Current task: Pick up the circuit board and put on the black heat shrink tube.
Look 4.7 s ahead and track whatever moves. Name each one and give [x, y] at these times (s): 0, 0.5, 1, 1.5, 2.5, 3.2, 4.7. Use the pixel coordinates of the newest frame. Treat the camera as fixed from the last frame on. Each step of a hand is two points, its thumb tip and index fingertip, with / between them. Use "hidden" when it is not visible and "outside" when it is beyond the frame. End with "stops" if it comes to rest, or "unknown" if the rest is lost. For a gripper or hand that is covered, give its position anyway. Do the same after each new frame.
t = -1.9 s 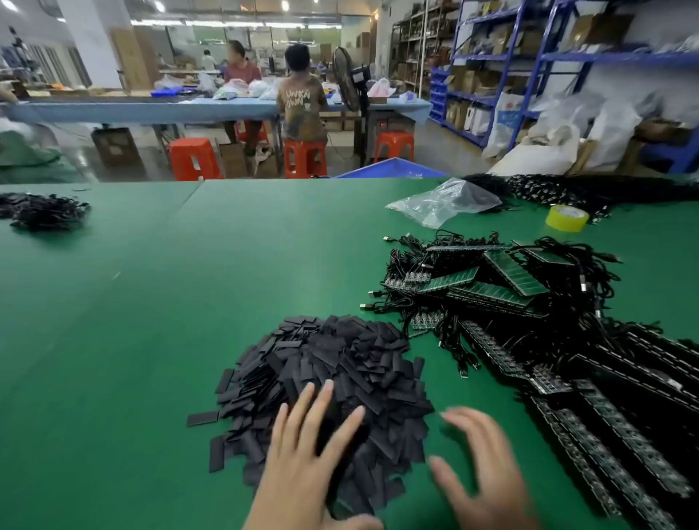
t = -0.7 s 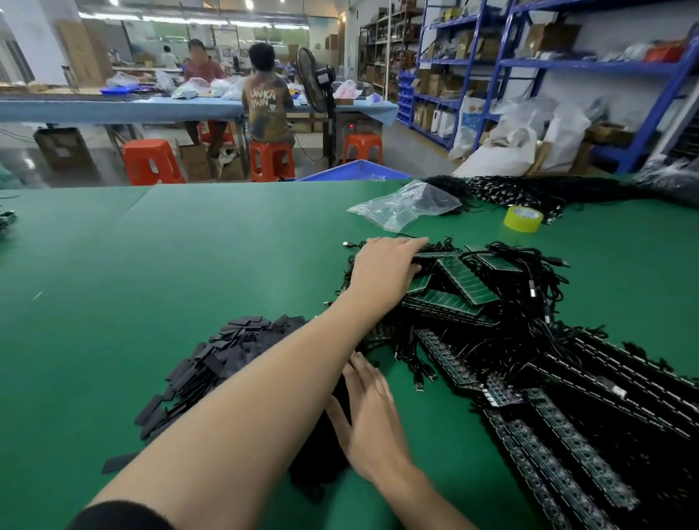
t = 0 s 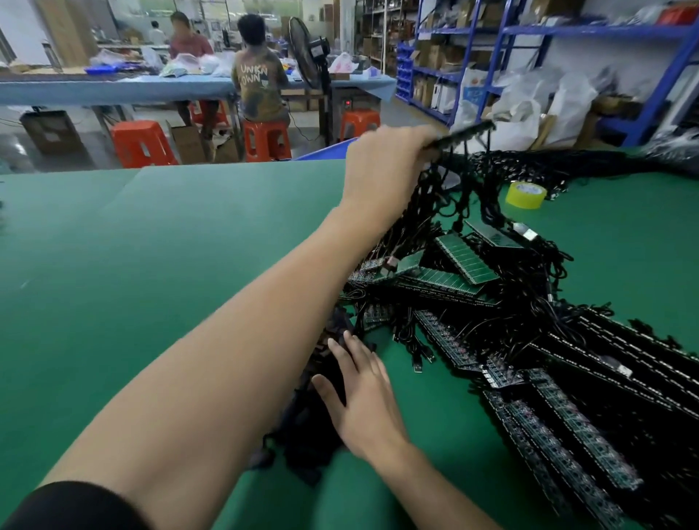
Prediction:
circuit board strip with black USB cables: [457, 137] [438, 78] [311, 374] [332, 395] [318, 401] [322, 417] [318, 419]
pile of black heat shrink tubes: [311, 404] [275, 386] [206, 396] stops
left hand: [433, 139]/[431, 140] [428, 107]/[413, 91] [314, 398]/[313, 329] [302, 390]/[312, 403] [312, 406]/[320, 411] [316, 413]/[319, 420] [313, 418]/[315, 417]
right hand: [318, 372]/[332, 336] [337, 361]/[346, 334] [450, 321]/[373, 327] [356, 381]/[362, 384] [312, 400]/[317, 398] [316, 406]/[329, 410] [314, 406]/[320, 411]

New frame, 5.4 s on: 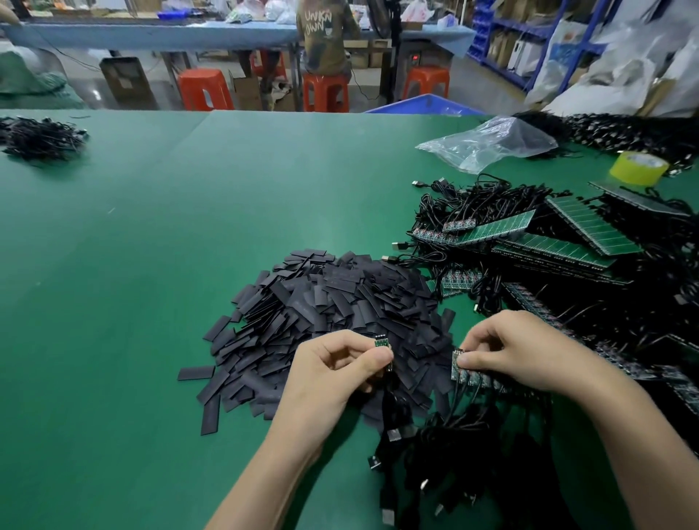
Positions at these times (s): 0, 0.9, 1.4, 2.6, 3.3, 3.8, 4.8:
circuit board strip with black USB cables: [483, 377] [483, 360] stops
small circuit board with USB cable: [383, 349] [393, 279] [391, 282] [374, 306] [376, 322] [372, 327] [371, 326]
black heat shrink tube: hidden hidden [338, 305] [345, 303] [353, 322] [360, 327] [358, 326]
left hand: [392, 355]/[391, 360] [337, 308]/[350, 293] [343, 313]/[345, 298] [343, 310]/[353, 292] [348, 321]/[357, 307] [355, 328]/[364, 313] [361, 325]/[365, 309]
right hand: [451, 361]/[463, 365] [409, 289]/[408, 313] [408, 282]/[416, 322] [388, 304]/[413, 343] [387, 314]/[411, 346] [379, 319]/[401, 349] [381, 326]/[382, 352]

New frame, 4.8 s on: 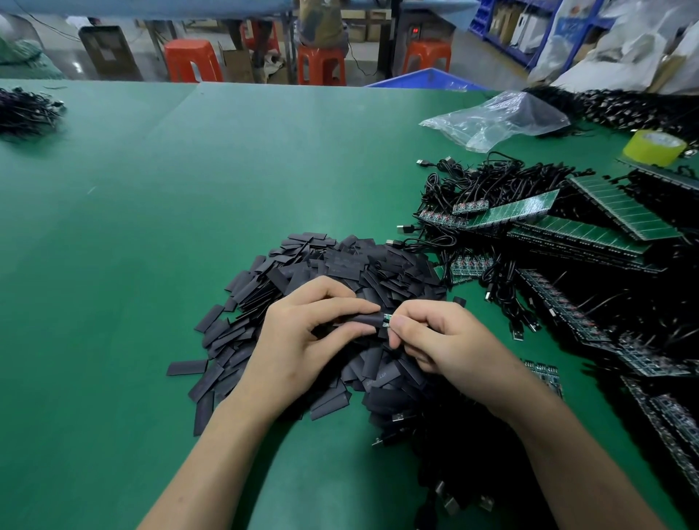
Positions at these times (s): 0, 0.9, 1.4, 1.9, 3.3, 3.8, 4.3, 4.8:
small circuit board with USB cable: [380, 320] [380, 320] [375, 307] [374, 290] [369, 297] [370, 297] [368, 296] [371, 290]
black heat shrink tube: [366, 320] [365, 319] [367, 304] [370, 288] [368, 294] [369, 295] [367, 293] [370, 288]
left hand: [369, 319]/[373, 301] [370, 319]/[376, 305] [371, 312]/[369, 285] [362, 302]/[351, 266] [347, 289]/[349, 271] [355, 298]/[357, 280] [352, 298]/[354, 276] [361, 299]/[358, 265]
right hand: [392, 320]/[392, 348] [387, 321]/[391, 351] [388, 311]/[384, 341] [391, 306]/[371, 328] [388, 311]/[373, 323] [388, 314]/[373, 327] [384, 314]/[373, 318] [387, 312]/[378, 311]

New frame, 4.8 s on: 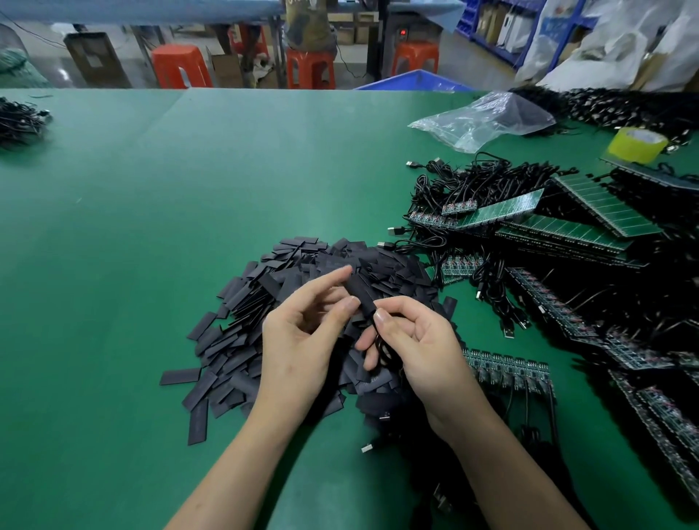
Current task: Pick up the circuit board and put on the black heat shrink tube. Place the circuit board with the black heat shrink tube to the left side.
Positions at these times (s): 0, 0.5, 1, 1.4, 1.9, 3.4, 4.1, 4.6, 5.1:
circuit board strip with black USB cables: [507, 369] [507, 369] [497, 377] [482, 372] [486, 370] [462, 361] [410, 359] [414, 356] [404, 371]
small circuit board with USB cable: [362, 292] [325, 249] [223, 231] [224, 259] [250, 225] [346, 208] stops
black heat shrink tube: [360, 290] [323, 247] [223, 227] [227, 257] [250, 223] [348, 207] stops
pile of black heat shrink tubes: [321, 331] [321, 331] [321, 331] [321, 331] [321, 331] [336, 332] [333, 329] [318, 331] [318, 331]
left hand: [352, 302]/[348, 268] [339, 265]/[354, 268] [221, 230]/[226, 233] [230, 248]/[230, 253] [239, 242]/[232, 242] [229, 272]/[238, 261] [255, 293]/[248, 274] [382, 355]/[383, 359] [374, 366]/[376, 366]
right hand: [379, 313]/[369, 313] [427, 296]/[417, 307] [444, 347]/[456, 328] [445, 350]/[464, 346] [455, 350]/[479, 358] [442, 340]/[443, 347] [392, 338]/[391, 346] [383, 345]/[393, 354] [380, 360]/[390, 370]

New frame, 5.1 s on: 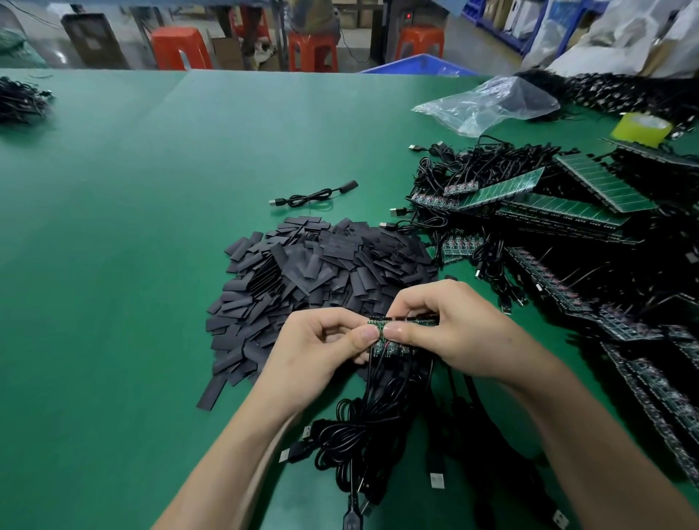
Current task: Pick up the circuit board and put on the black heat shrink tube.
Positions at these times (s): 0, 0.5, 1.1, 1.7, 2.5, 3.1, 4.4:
circuit board strip with black USB cables: [404, 337] [420, 344] [467, 344] [483, 329] [472, 275] [549, 345] [549, 345]
small circuit board with USB cable: [375, 333] [377, 335] [341, 278] [423, 322] [397, 305] [389, 276] [424, 238]
left hand: [376, 333]/[378, 335] [378, 330]/[387, 332] [343, 273]/[343, 280] [421, 317]/[416, 325] [398, 290]/[421, 305] [386, 261]/[403, 274] [439, 318]/[443, 303]
right hand: [381, 329]/[391, 338] [397, 331]/[402, 342] [436, 331]/[437, 337] [484, 314]/[466, 315] [464, 254]/[460, 258] [451, 320]/[436, 306] [463, 277]/[463, 284]

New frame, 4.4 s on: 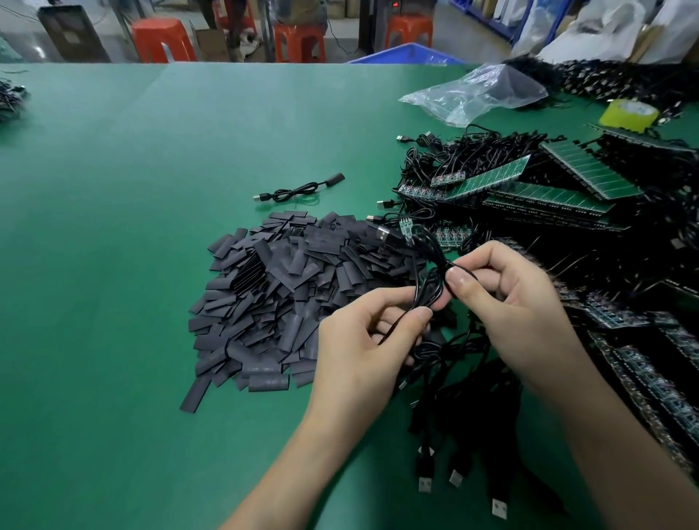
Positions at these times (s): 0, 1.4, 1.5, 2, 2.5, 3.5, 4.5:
small circuit board with USB cable: [407, 231] [388, 234] [386, 233] [377, 240] [374, 256] [363, 289] [370, 310]
black heat shrink tube: hidden hidden hidden hidden [343, 263] [343, 287] [357, 313]
left hand: [424, 312]/[428, 296] [390, 323]/[379, 308] [393, 326]/[387, 314] [333, 243]/[330, 226] [340, 267]/[338, 248] [332, 290]/[336, 271] [350, 315]/[354, 296]
right hand: [448, 269]/[448, 276] [404, 251]/[382, 272] [396, 256]/[378, 271] [395, 243]/[387, 273] [394, 252]/[394, 284] [377, 283]/[388, 318] [378, 310]/[378, 330]

